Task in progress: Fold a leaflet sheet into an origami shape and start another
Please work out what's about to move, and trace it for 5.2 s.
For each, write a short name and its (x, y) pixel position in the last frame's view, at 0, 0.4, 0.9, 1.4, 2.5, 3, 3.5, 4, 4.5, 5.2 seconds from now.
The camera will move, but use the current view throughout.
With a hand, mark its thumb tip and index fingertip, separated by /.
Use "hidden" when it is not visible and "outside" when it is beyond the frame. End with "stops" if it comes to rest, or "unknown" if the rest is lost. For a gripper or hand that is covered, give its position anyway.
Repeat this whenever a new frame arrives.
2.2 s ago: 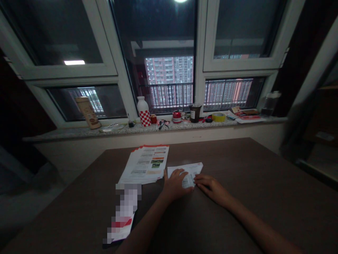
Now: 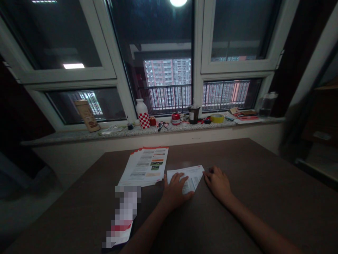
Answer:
left hand: (193, 194)/(188, 178) (193, 194)/(189, 178) (193, 194)/(189, 178) (190, 189)/(189, 178) (190, 188)/(189, 179) (191, 189)/(189, 178) (195, 195)/(189, 178) stops
right hand: (206, 175)/(204, 174) (207, 174)/(205, 172) (205, 176)/(202, 172) (201, 179)/(201, 174) (197, 195)/(201, 174) (204, 185)/(201, 185) (203, 185)/(199, 183) (207, 173)/(204, 171) stops

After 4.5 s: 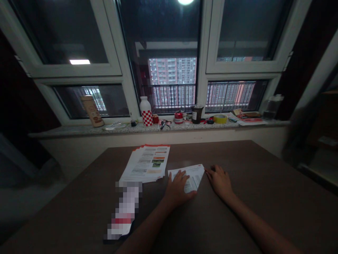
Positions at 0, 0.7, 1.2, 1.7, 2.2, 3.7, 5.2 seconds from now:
left hand: (195, 194)/(189, 177) (196, 194)/(190, 177) (194, 193)/(191, 178) (192, 187)/(191, 178) unknown
right hand: (208, 173)/(206, 170) (208, 172)/(205, 170) (205, 176)/(204, 172) (201, 188)/(202, 174) (198, 195)/(205, 174) (207, 176)/(205, 170) (201, 188)/(196, 188)

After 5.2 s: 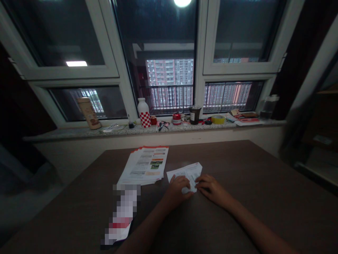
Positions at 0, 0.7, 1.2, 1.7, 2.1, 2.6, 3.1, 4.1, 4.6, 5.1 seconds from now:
left hand: (191, 195)/(190, 190) (191, 193)/(190, 193) (191, 196)/(191, 191) (188, 191)/(189, 189) (188, 189)/(190, 188) (192, 189)/(189, 185) (185, 179)/(185, 178) (181, 177)/(184, 176) (188, 187)/(186, 178) (191, 189)/(189, 181)
right hand: (200, 189)/(195, 189) (198, 193)/(196, 191) (199, 189)/(196, 189) (202, 185)/(198, 183) (199, 187)/(197, 187) (201, 184)/(198, 185) (201, 182)/(200, 184) (200, 184)/(197, 185) (200, 187)/(194, 187) (202, 185)/(197, 180)

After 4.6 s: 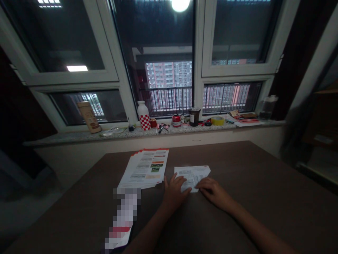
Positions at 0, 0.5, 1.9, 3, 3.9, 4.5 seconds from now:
folded printed leaflet sheet: (191, 178) (191, 177) (187, 174) (198, 169) (193, 176) (192, 182)
left hand: (189, 190)/(187, 181) (192, 192)/(190, 184) (185, 185)/(187, 185) (180, 177)/(183, 178) (179, 180)/(180, 182) (183, 185)/(185, 180)
right hand: (201, 189)/(195, 189) (203, 187)/(198, 183) (203, 186)/(198, 183) (205, 181)/(206, 171) (208, 176)/(207, 169) (200, 193)/(197, 185)

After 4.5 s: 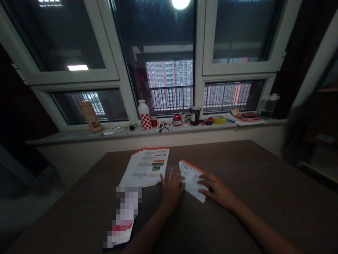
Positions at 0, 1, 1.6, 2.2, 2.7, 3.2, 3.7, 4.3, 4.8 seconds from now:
folded printed leaflet sheet: (193, 181) (192, 176) (192, 175) (198, 178) (198, 189) stops
left hand: (184, 184)/(186, 179) (188, 187)/(188, 183) (187, 186)/(190, 180) (179, 175)/(180, 171) (180, 180)/(181, 174) (185, 185)/(187, 181) (189, 188)/(189, 180) stops
right hand: (201, 191)/(198, 183) (204, 183)/(203, 181) (208, 176)/(209, 178) (217, 167)/(219, 167) (210, 178)/(208, 173) (210, 179)/(207, 174) (210, 179)/(210, 174) (210, 179)/(212, 175) (205, 184)/(198, 178)

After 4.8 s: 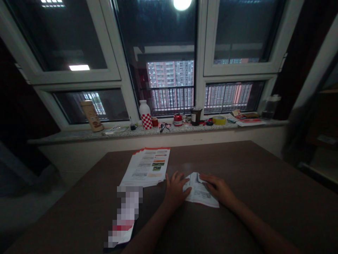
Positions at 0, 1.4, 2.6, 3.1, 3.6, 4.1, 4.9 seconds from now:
left hand: (190, 189)/(189, 180) (191, 190)/(189, 179) (193, 192)/(188, 180) (193, 196)/(189, 183) stops
right hand: (206, 184)/(199, 178) (202, 196)/(194, 193) (202, 189)/(197, 188) (201, 181)/(196, 177) stops

